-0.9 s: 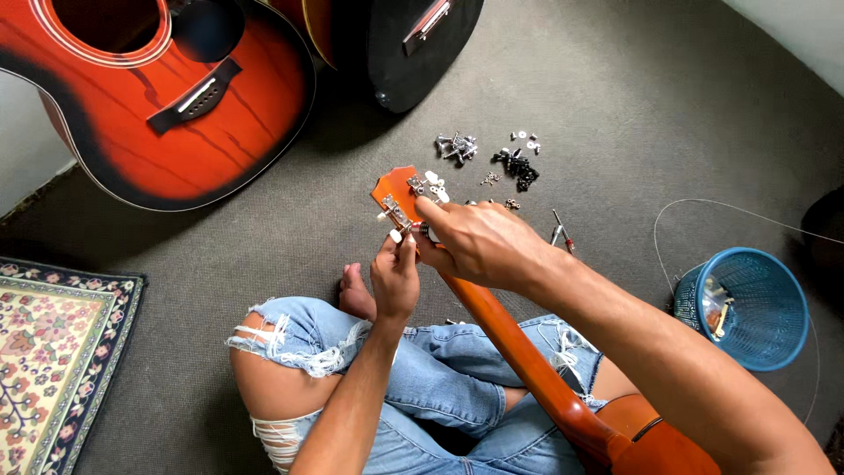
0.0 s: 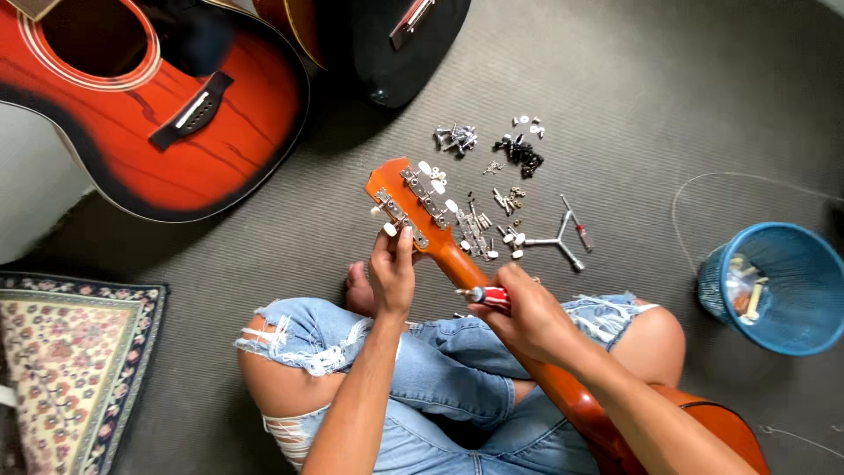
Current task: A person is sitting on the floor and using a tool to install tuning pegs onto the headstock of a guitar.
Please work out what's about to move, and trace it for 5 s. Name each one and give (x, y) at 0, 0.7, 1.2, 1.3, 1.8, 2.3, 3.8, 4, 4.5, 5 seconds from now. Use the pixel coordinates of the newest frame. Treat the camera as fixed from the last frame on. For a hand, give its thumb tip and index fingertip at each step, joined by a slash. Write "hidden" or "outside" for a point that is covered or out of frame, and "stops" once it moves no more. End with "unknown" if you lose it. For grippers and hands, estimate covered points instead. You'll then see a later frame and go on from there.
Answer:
left hand: (409, 225)/(414, 229) (393, 239)/(392, 234) (380, 234)/(390, 236) (368, 238)/(383, 232) (397, 235)/(398, 227) (394, 233)/(395, 223) (393, 234)/(385, 229) (384, 229)/(389, 240) (394, 240)/(381, 226) (388, 232)/(384, 227)

